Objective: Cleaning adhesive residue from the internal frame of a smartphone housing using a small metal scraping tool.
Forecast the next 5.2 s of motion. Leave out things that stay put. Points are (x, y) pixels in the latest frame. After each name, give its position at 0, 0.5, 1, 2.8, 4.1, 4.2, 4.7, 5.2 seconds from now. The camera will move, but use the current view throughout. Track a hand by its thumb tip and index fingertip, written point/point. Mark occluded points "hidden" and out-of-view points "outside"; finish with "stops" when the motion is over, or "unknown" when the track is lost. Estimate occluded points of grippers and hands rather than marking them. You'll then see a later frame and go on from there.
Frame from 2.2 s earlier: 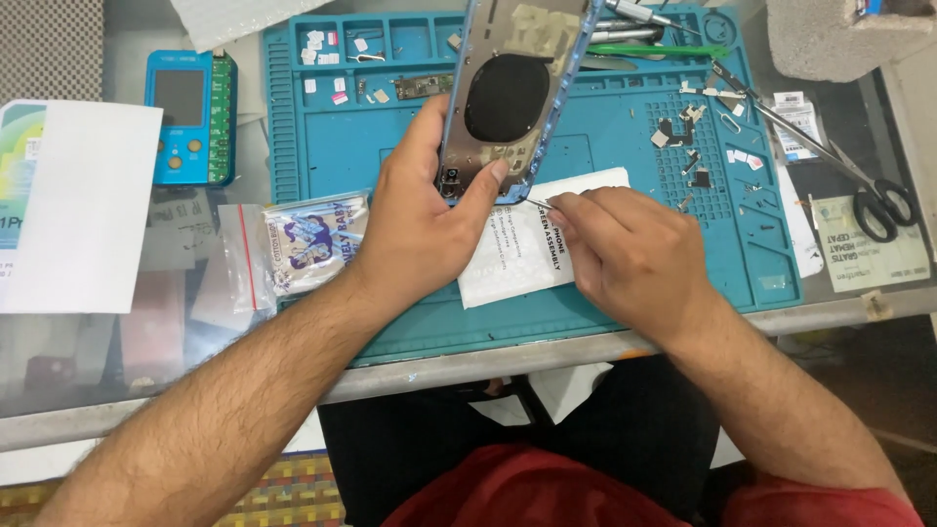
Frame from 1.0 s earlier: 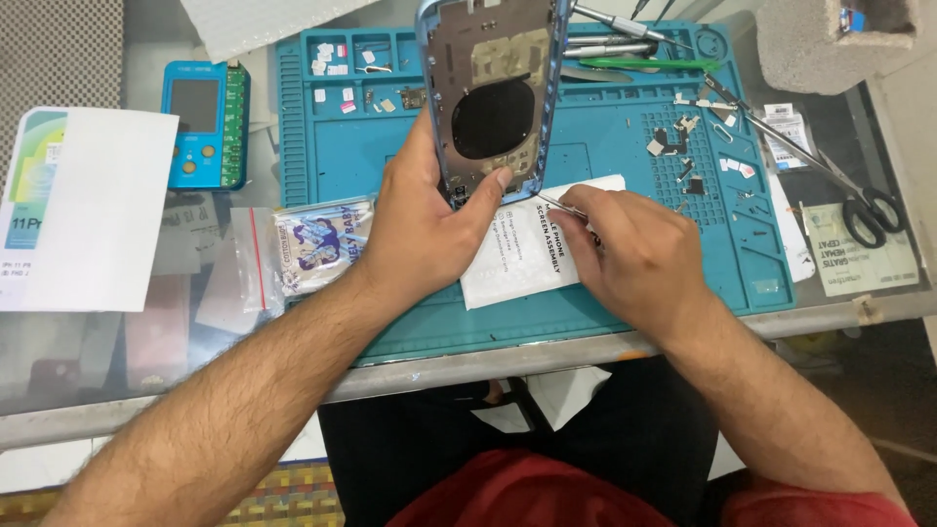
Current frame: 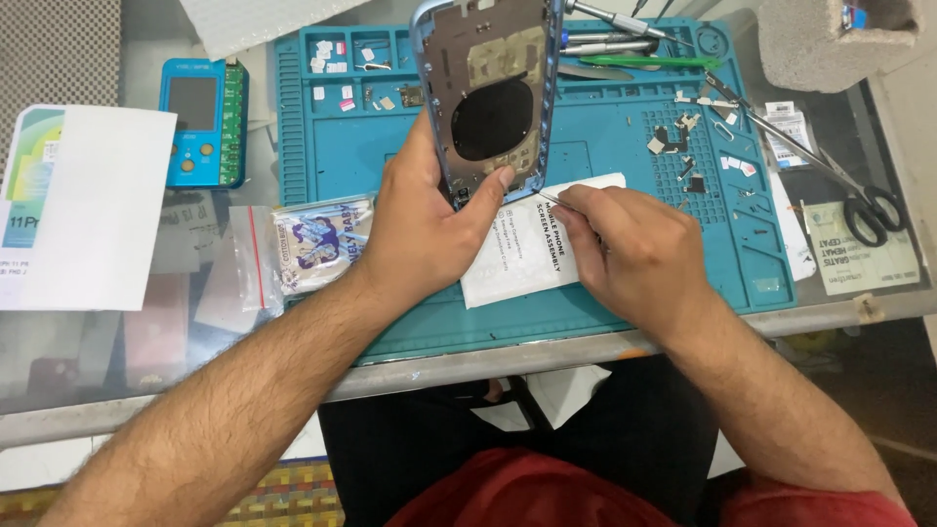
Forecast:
blue smartphone housing: (489, 97) (480, 100) (479, 103) (465, 90) (442, 79) (443, 78) (447, 85) (448, 88)
thin metal scraping tool: (565, 208) (568, 205) (568, 205) (599, 214) (570, 186) (564, 185) (569, 188) (558, 189)
left hand: (509, 169)/(482, 102) (511, 170)/(483, 120) (513, 171)/(486, 126) (507, 167)/(477, 114) (493, 153)/(460, 104) (495, 154)/(462, 107) (490, 163)/(469, 111) (487, 161)/(471, 105)
right hand: (566, 205)/(567, 201) (563, 208)/(566, 196) (564, 206)/(569, 200) (872, 23)/(923, 1) (548, 195)/(564, 177) (557, 187)/(560, 179) (559, 185)/(555, 174) (557, 184)/(549, 182)

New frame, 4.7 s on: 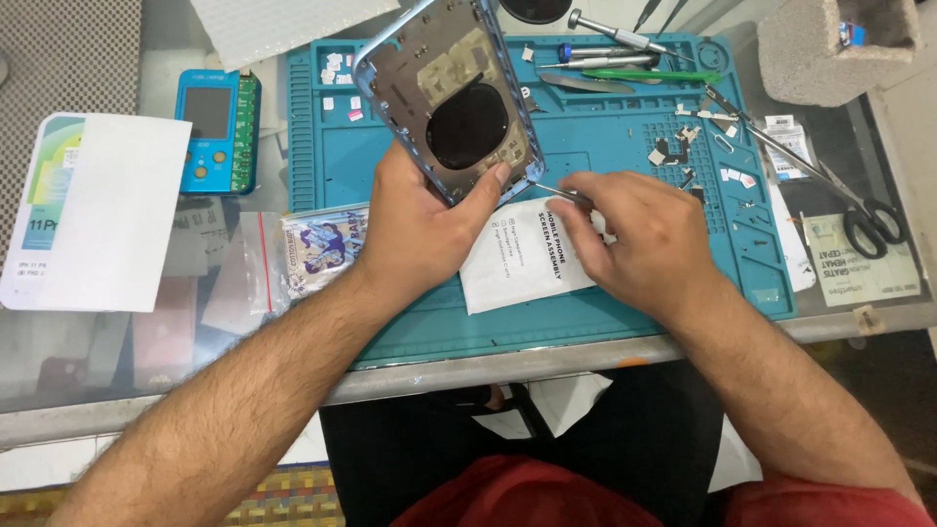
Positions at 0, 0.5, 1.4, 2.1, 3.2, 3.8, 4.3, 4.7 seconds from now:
right hand: (562, 195)/(558, 184) (559, 194)/(552, 192) (562, 195)/(553, 196) (549, 207)/(554, 183) (556, 202)/(552, 197) (553, 205)/(550, 197) (555, 202)/(549, 201) (549, 212)/(552, 188)

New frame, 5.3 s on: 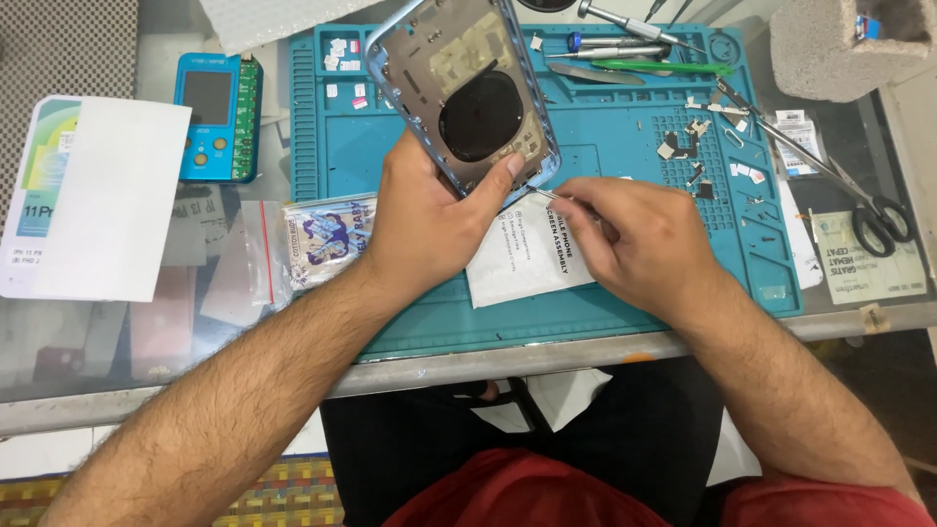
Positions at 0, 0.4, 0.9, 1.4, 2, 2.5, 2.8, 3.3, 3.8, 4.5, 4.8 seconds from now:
left hand: (505, 160)/(488, 113) (505, 160)/(488, 110) (508, 160)/(490, 112) (504, 160)/(487, 113) (504, 159)/(486, 111) (510, 160)/(491, 111) (507, 161)/(491, 114) (511, 157)/(507, 118) (511, 158)/(509, 120) (515, 150)/(513, 130) (514, 150)/(510, 143)

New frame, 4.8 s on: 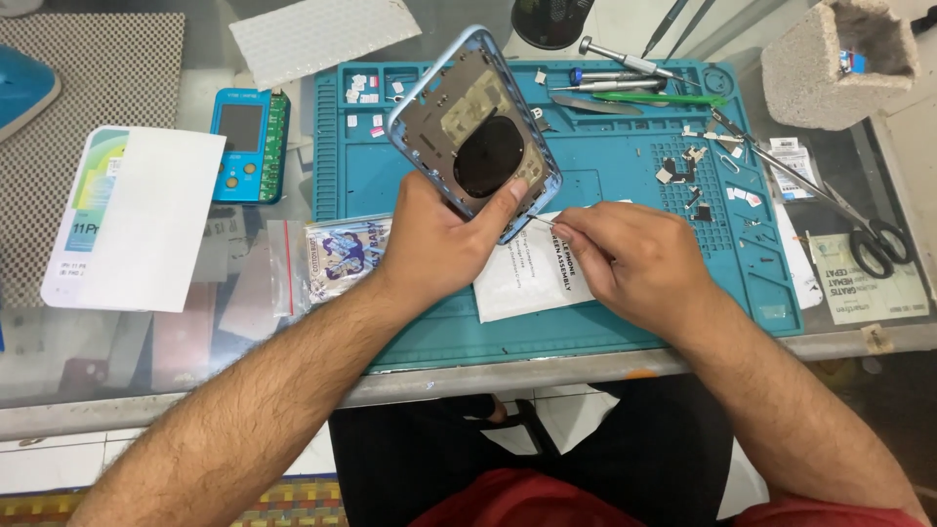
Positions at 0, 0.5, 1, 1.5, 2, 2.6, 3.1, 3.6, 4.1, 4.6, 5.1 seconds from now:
blue smartphone housing: (474, 132) (469, 132) (477, 137) (485, 147) (498, 161) (505, 168) (531, 170) (525, 168) (521, 166) (518, 159) (514, 145)
thin metal scraping tool: (555, 227) (584, 234) (631, 214) (837, 93) outside (790, 154) (602, 251) (594, 254) (584, 253) (551, 254) (565, 250)
left hand: (517, 173)/(514, 167) (514, 169)/(515, 153) (511, 184)/(511, 173) (524, 196)/(519, 159) (533, 213)/(522, 166) (515, 215)/(528, 158) (526, 210)/(533, 151) (524, 209)/(527, 145) (512, 206)/(527, 154) (513, 200)/(523, 147) (515, 192)/(515, 135)
right hand: (563, 223)/(552, 224) (561, 221)/(551, 218) (602, 199)/(592, 198) (933, 4)/(931, 2) (909, 30)/(923, 33) (741, 140)/(726, 100) (582, 251)/(568, 247) (580, 258)/(560, 252) (582, 259)/(551, 257) (565, 260)/(548, 256) (569, 252)/(563, 249)

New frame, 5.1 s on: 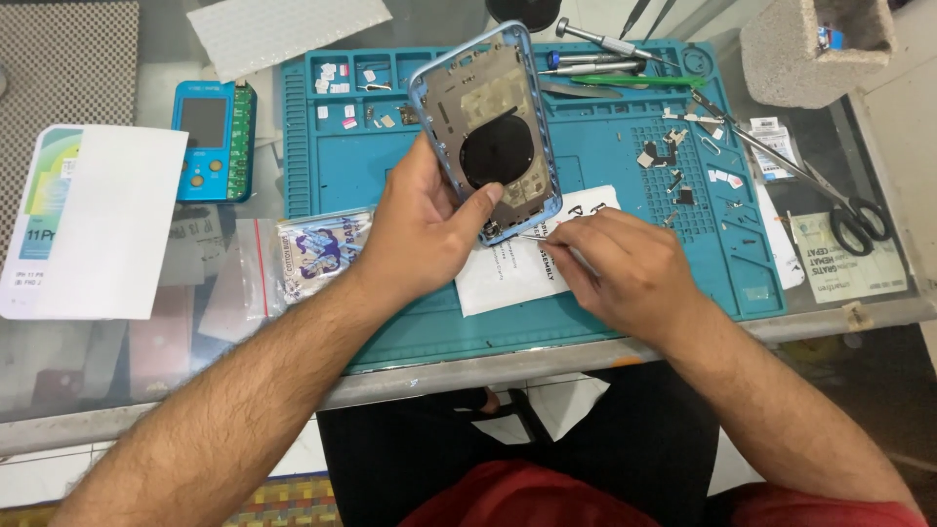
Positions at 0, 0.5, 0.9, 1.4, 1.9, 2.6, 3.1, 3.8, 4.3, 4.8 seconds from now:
thin metal scraping tool: (545, 240) (540, 236) (543, 236) (543, 236) (542, 235) (567, 247) (538, 239) (554, 247) (537, 243) (539, 241)

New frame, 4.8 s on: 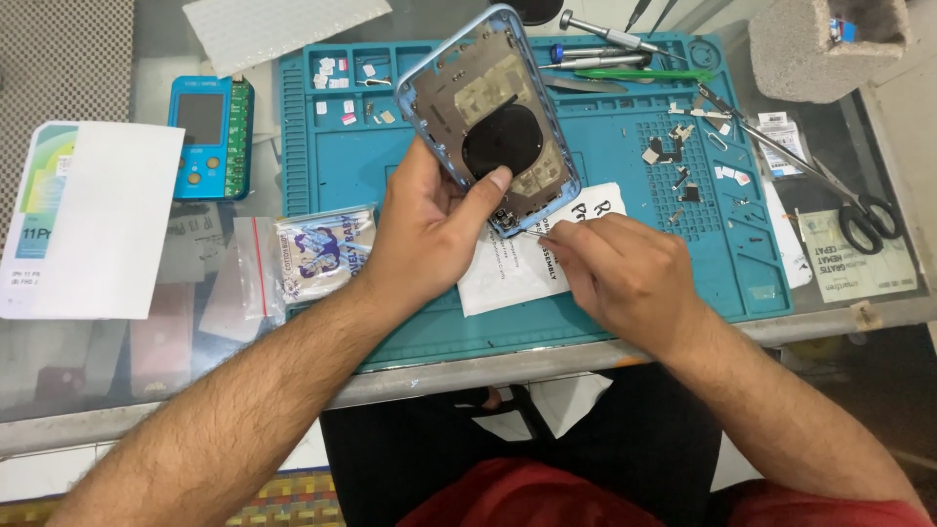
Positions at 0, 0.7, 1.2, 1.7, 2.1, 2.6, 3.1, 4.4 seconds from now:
thin metal scraping tool: (542, 239) (542, 234) (572, 249) (544, 232) (548, 229) (554, 231) stops

